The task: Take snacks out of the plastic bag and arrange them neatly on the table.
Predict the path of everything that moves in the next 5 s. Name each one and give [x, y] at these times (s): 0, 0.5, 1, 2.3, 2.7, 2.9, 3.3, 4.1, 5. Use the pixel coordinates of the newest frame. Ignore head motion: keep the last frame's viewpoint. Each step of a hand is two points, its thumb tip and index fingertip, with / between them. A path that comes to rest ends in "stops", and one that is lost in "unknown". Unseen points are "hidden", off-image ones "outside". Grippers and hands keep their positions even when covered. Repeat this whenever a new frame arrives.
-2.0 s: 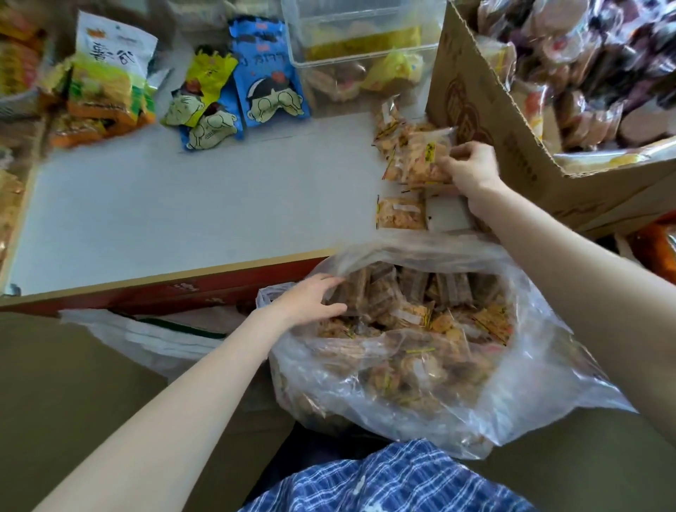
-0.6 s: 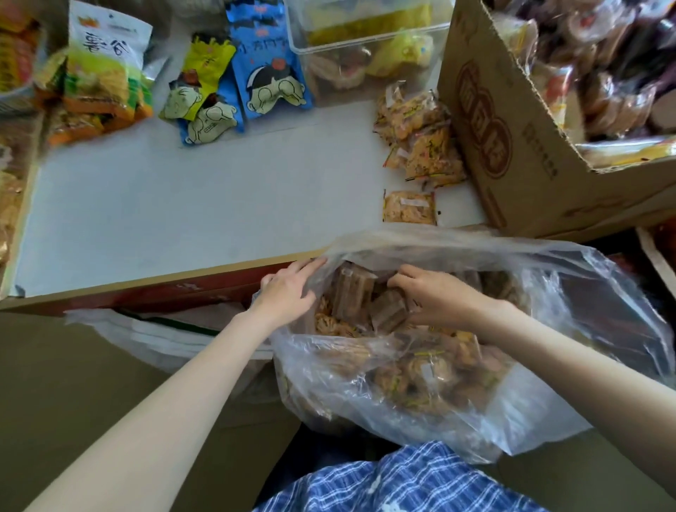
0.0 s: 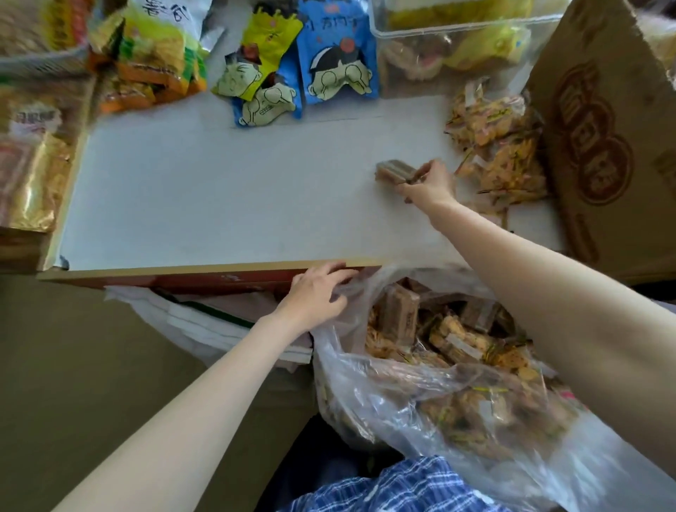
large clear plastic bag: [465, 391] [478, 382] [478, 387] [487, 379] [478, 382] [479, 382] [442, 386] [479, 393] [482, 390]
brown wrapped snack block: [396, 173] [366, 122] stops
brown wrapped snack block: [399, 315] [399, 315] [421, 279] [375, 162] stops
brown wrapped snack block: hidden hidden [395, 317] [395, 317] [402, 324] [401, 255] [380, 186] [387, 196] [387, 196]
orange snack packet: hidden hidden hidden hidden hidden hidden [455, 344] [452, 321] [508, 118]
left hand: [344, 291]/[358, 266] [359, 298]/[372, 285] [355, 310]/[363, 278] [349, 295]/[360, 247] [344, 297]/[355, 251] [341, 294]/[357, 252] [345, 305]/[355, 264] [383, 325]/[384, 278] [373, 317]/[384, 276]
right hand: [400, 186]/[413, 177] [408, 274]/[414, 269] [432, 260]/[454, 247] [410, 334]/[389, 295] [414, 330]/[398, 314] [408, 247]/[423, 226] [384, 193]/[400, 177] [483, 318]/[471, 311] [486, 341]/[465, 326]

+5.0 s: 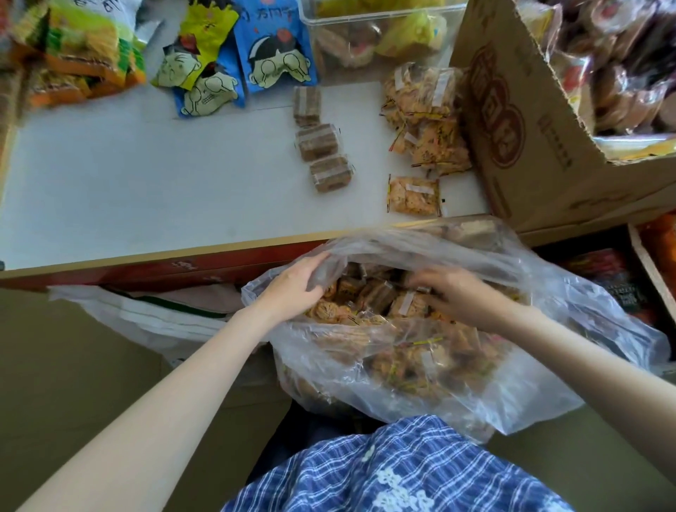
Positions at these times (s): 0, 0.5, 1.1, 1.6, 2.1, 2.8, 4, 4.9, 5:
large clear plastic bag: [423, 338] [428, 344] [425, 344] [429, 344] [429, 345] [435, 347] [432, 349] [439, 337] [436, 338]
small orange snack packet: hidden hidden [414, 77] [351, 97] stops
small orange snack packet: hidden hidden hidden [402, 96] [361, 128] stops
orange snack packet: hidden hidden hidden hidden hidden [412, 332] [440, 68] stops
orange snack packet: hidden hidden hidden hidden hidden hidden [347, 344] [419, 78] [415, 59]
left hand: [322, 284]/[330, 245] [328, 294]/[336, 254] [321, 284]/[327, 246] [329, 298]/[325, 258] [344, 379]/[341, 312] [331, 320]/[315, 268] [318, 312]/[327, 278] [300, 298]/[303, 259] [299, 297]/[303, 257]
right hand: [423, 294]/[405, 284] [432, 330]/[414, 311] [441, 113]/[459, 100] [446, 191]/[447, 159] [472, 278]/[456, 241] [420, 342]/[419, 342] [411, 232]/[401, 225] [449, 79]/[455, 68] [430, 79]/[434, 71]

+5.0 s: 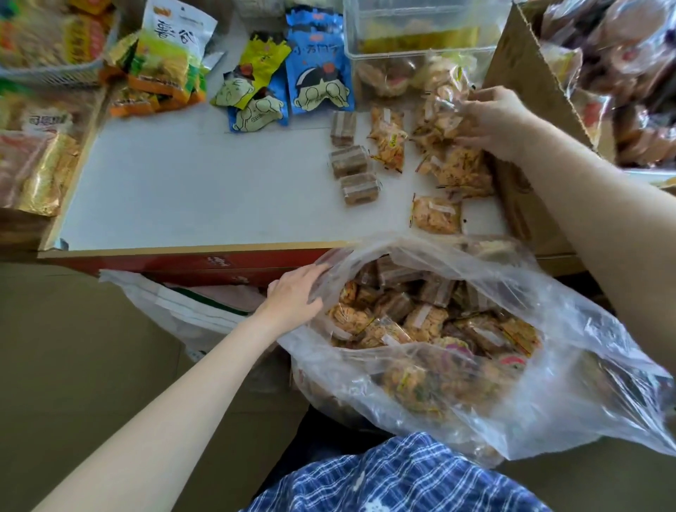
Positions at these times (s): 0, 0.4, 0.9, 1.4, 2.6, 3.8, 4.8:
orange snack packet: [444, 90] [411, 113] stops
orange snack packet: [384, 334] [384, 334] [389, 322] [444, 86] [438, 102] stops
orange snack packet: hidden [349, 320] [349, 320] [349, 320] [356, 315] [460, 109] [460, 109]
orange snack packet: hidden hidden hidden [423, 324] [423, 324] [423, 324] [413, 337]
left hand: [321, 296]/[328, 260] [325, 303]/[333, 268] [320, 314]/[324, 277] [335, 301]/[336, 265] [316, 335]/[314, 280] [327, 316]/[319, 277] [347, 343]/[339, 291]
right hand: [457, 108]/[462, 101] [448, 209]/[437, 201] [392, 313]/[379, 299] [466, 107]/[463, 103] [368, 308]/[363, 297] [393, 307]/[383, 294] [418, 339]/[420, 319]

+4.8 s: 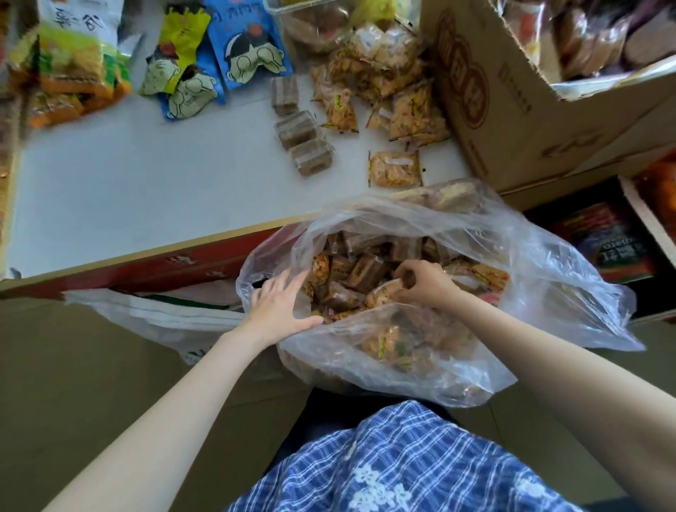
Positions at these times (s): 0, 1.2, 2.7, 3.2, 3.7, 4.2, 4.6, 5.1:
large clear plastic bag: [423, 306] [421, 303] [426, 314] [436, 311] [433, 305] [434, 305] [433, 311] [434, 312]
orange snack packet: [389, 295] [362, 133] stops
orange snack packet: hidden hidden [399, 287] [388, 124] [409, 152] stops
orange snack packet: hidden hidden [365, 327] [365, 327] [365, 327] [365, 327] [376, 311] [410, 82]
left hand: [323, 313]/[307, 264] [343, 311]/[353, 308] [302, 285]/[288, 252] [296, 280]/[280, 246] [313, 290]/[302, 253] [301, 306]/[291, 268] [297, 312]/[290, 274] [301, 281]/[290, 242]
right hand: [394, 296]/[395, 276] [425, 315]/[406, 296] [407, 267]/[404, 263] [412, 148]/[412, 139] [402, 244]/[390, 229] [384, 333]/[356, 301] [378, 312]/[370, 290] [428, 99]/[440, 86]

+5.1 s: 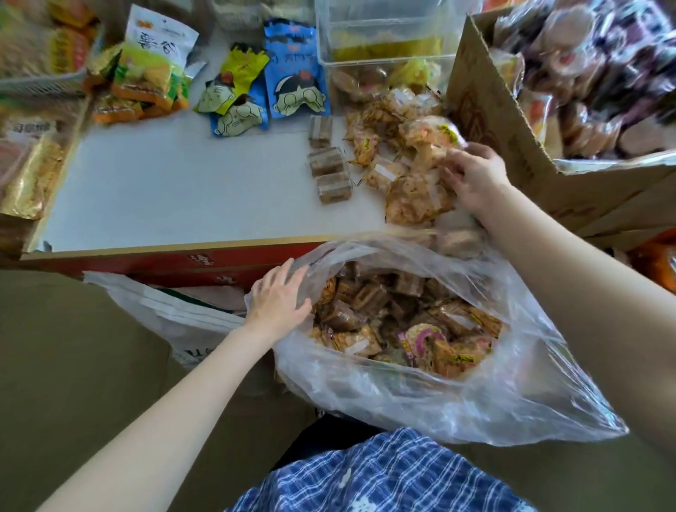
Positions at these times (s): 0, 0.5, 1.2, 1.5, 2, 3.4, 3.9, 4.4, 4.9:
large clear plastic bag: [428, 343] [430, 342] [416, 340] [426, 341] [417, 344] [416, 338] [428, 335] [410, 342] [413, 330]
orange snack packet: [432, 139] [450, 147] stops
brown wrapped snack block: [342, 316] [342, 316] [335, 324] [347, 322] [341, 189] [273, 202] stops
brown wrapped snack block: hidden hidden hidden hidden [368, 261] [371, 268] [349, 195] [320, 203] [324, 209]
left hand: [310, 294]/[305, 258] [325, 314]/[314, 279] [298, 394]/[298, 341] [299, 321]/[292, 287] [298, 309]/[292, 282] [286, 311]/[299, 276] [286, 306]/[291, 272] [273, 315]/[278, 279] [302, 322]/[306, 288]
right hand: [446, 155]/[458, 146] [404, 256]/[396, 242] [344, 333]/[322, 307] [359, 312]/[361, 309] [365, 181]/[365, 184] [379, 289]/[361, 273] [350, 198]/[357, 176] [332, 206]/[337, 196] [375, 308]/[356, 284]

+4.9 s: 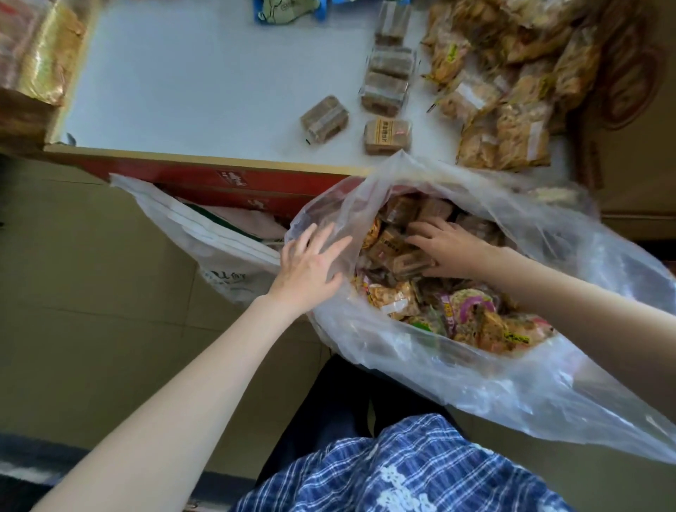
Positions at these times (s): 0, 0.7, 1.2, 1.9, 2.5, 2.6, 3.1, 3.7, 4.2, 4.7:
large clear plastic bag: [470, 301] [469, 308] [475, 313] [480, 314] [455, 305] [459, 303] [463, 300] [471, 317] [430, 287] [457, 290]
brown wrapped snack block: [412, 262] [393, 121] [373, 97] stops
brown wrapped snack block: [467, 244] [467, 244] [467, 244] [419, 215] [365, 32] [350, 28] stops
brown wrapped snack block: [434, 211] [434, 211] [434, 211] [434, 211] [434, 211] [434, 211] [430, 218] [411, 155] [374, 31] [369, 36]
left hand: [341, 269]/[350, 231] [329, 267]/[328, 228] [349, 265]/[350, 226] [340, 252]/[340, 213] [326, 228]/[328, 193] [336, 236]/[342, 201] [340, 257]/[347, 223] [345, 241]/[349, 205] [325, 196]/[334, 165] [358, 224]/[376, 201]
right hand: [423, 266]/[405, 235] [410, 113]/[427, 118] [435, 209]/[414, 204] [403, 204]/[421, 180] [407, 87]/[402, 78] [431, 122]/[420, 115] [405, 223]/[452, 218] [407, 180]/[422, 154] [372, 52]/[391, 34] [424, 210]/[423, 196]

